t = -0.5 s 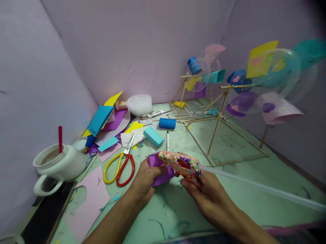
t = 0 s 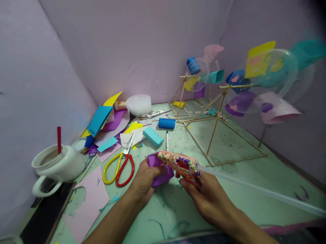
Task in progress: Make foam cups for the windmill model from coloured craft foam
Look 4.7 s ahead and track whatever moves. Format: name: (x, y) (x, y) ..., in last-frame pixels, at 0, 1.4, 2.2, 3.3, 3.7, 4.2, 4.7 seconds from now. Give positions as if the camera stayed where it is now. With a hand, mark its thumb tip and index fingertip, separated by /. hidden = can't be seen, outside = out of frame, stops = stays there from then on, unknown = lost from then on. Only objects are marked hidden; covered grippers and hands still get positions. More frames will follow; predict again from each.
purple foam cup: (160, 170) (162, 168) (165, 165) (162, 168) stops
floral hot glue gun: (182, 166) (199, 152) (196, 149) (190, 165) (191, 166) (185, 168) (187, 167)
left hand: (169, 172)/(170, 157) (170, 168)/(166, 161) (169, 161)/(165, 152) (170, 161)/(164, 160) stops
right hand: (181, 179)/(170, 160) (197, 163)/(188, 159) (193, 158)/(185, 151) (188, 177)/(181, 159) (188, 178)/(181, 161) (189, 178)/(180, 162) (191, 178)/(181, 162)

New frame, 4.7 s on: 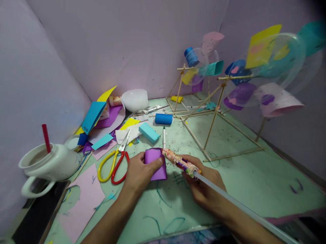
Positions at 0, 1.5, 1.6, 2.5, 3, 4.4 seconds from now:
purple foam cup: (155, 165) (151, 183) (151, 183) (152, 183) (152, 183) (177, 170)
floral hot glue gun: (182, 164) (179, 146) (179, 146) (183, 151) (228, 151) (219, 134)
left hand: (165, 158)/(158, 157) (147, 140)/(146, 164) (147, 140)/(146, 163) (155, 160)/(150, 167) (152, 157)/(148, 167) (147, 158)/(151, 162)
right hand: (188, 175)/(177, 159) (181, 173)/(171, 153) (181, 173)/(174, 153) (189, 164)/(200, 167) (230, 166)/(253, 179) (178, 185)/(177, 153)

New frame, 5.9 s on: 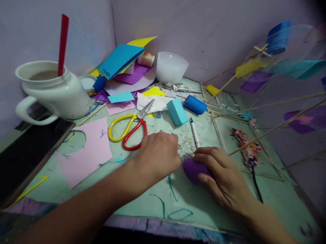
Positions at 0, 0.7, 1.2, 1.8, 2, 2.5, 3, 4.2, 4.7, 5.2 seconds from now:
purple foam cup: (196, 170) (206, 170) (208, 167) (206, 168) (203, 166) (195, 147) (201, 143) (194, 139) (196, 138) (179, 137)
thin teal foam scrap: hidden hidden (205, 184) (212, 175) (214, 172) (219, 165) (227, 158) (221, 178) (224, 176) (200, 166)
left hand: (174, 146)/(173, 150) (174, 146)/(173, 150) (192, 145)/(198, 146) (200, 173)/(205, 161) (209, 173)/(208, 162) (193, 146)/(204, 143) (205, 156)/(212, 159) (205, 142)/(192, 137) (205, 139)/(194, 127) (184, 126)/(178, 122)
right hand: (198, 175)/(191, 161) (232, 204)/(212, 145) (213, 186)/(223, 141) (213, 178)/(209, 153) (215, 180)/(211, 149) (246, 195)/(215, 137) (236, 170)/(242, 163) (241, 165)/(219, 146) (243, 175)/(220, 145) (237, 183)/(233, 147)

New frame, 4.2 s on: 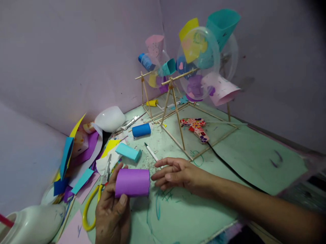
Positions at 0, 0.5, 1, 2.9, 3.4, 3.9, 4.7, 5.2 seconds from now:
purple foam cup: (132, 183) (132, 182) (131, 184) (145, 186) (144, 188) (142, 185) (145, 186) (146, 187)
thin teal foam scrap: (157, 205) (158, 202) (153, 199) hidden hidden hidden hidden hidden
left hand: (129, 189)/(124, 189) (119, 193)/(122, 179) (120, 180)/(120, 176) unknown
right hand: (164, 180)/(157, 167) (167, 190)/(155, 168) (166, 202)/(148, 174) (159, 195)/(151, 189) (160, 199)/(150, 184) (160, 203)/(148, 184) (213, 131)/(215, 129) (194, 135)/(203, 138)

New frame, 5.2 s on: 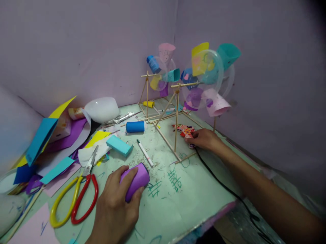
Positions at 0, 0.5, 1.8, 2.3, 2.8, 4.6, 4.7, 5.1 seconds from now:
purple foam cup: (135, 180) (136, 181) (139, 177) (139, 177) (139, 178) (143, 184) (144, 184) (146, 178)
floral hot glue gun: (185, 133) (201, 146) (173, 169) (174, 169) (175, 170) (191, 138) stops
left hand: (139, 186)/(137, 169) (138, 186)/(137, 169) (139, 188)/(142, 170) (139, 189)/(142, 171) (139, 188)/(142, 171) (145, 189)/(144, 180) (147, 190)/(149, 174) (147, 188)/(146, 159)
right hand: (184, 139)/(192, 143) (200, 164)/(197, 156) (173, 184)/(167, 177) (174, 184)/(169, 178) (175, 185)/(171, 180) (196, 140)/(196, 139) (197, 142)/(199, 139) (201, 148)/(196, 146)

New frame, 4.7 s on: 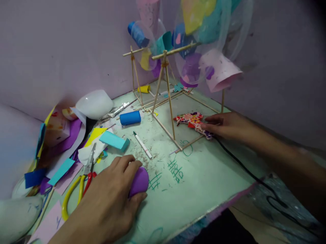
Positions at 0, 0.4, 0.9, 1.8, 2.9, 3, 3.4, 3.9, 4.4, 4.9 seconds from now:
purple foam cup: (139, 182) (138, 176) (146, 182) (159, 192) (122, 180) (122, 179) (119, 181) (115, 193) (124, 184) (126, 189)
thin teal foam scrap: hidden hidden hidden hidden (133, 198) (131, 194) (124, 226) hidden hidden hidden
left hand: (142, 188)/(143, 171) (141, 186)/(137, 156) unknown
right hand: (200, 126)/(202, 122) (201, 135)/(195, 134) (191, 144)/(185, 145) (189, 147)/(183, 148) (175, 162)/(169, 157) (171, 166)/(165, 160) (138, 227)/(138, 229) (195, 210)/(187, 205) (141, 225)/(144, 157) (165, 185)/(161, 147)

